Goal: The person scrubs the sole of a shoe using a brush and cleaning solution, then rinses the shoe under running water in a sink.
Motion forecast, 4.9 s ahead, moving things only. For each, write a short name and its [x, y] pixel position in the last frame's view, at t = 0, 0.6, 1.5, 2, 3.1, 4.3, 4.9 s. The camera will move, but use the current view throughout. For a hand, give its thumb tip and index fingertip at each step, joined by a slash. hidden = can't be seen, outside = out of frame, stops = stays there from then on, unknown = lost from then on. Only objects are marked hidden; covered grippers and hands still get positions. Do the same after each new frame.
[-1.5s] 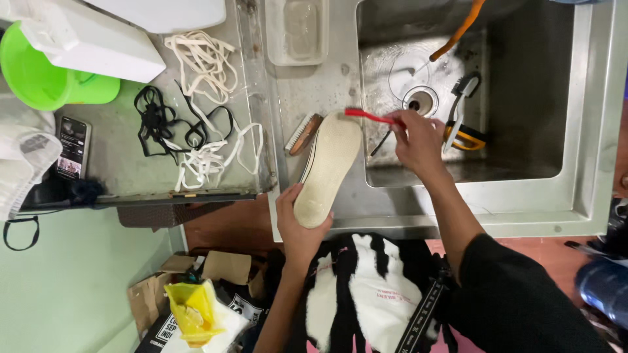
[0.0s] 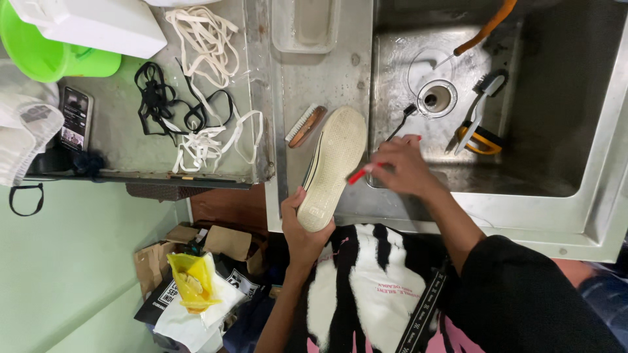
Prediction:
red toothbrush: [381, 162] [377, 164] [353, 178] [363, 175] [372, 161] [378, 146] [377, 156]
left hand: [332, 218]/[302, 194] [335, 221]/[310, 200] [333, 218]/[298, 203] [336, 219]/[314, 205] [338, 219]/[330, 209] [339, 216]/[338, 210] [339, 217]/[344, 210]
right hand: [366, 169]/[374, 170] [359, 175]/[368, 176] [332, 187]/[345, 192] [337, 189]/[356, 193] [352, 174]/[364, 177] [358, 155]/[373, 161] [353, 172]/[367, 176]

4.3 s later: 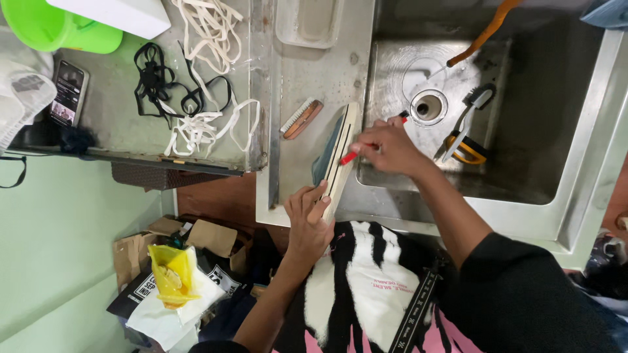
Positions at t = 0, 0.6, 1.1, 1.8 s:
red toothbrush: [372, 143] [370, 152] [376, 135] [351, 169]
left hand: [330, 207]/[330, 199] [330, 208]/[335, 199] [326, 204]/[332, 198] [326, 208]/[315, 189]
right hand: [352, 150]/[366, 158] [346, 165]/[359, 170] [355, 139]/[366, 148] [324, 183]/[340, 189]

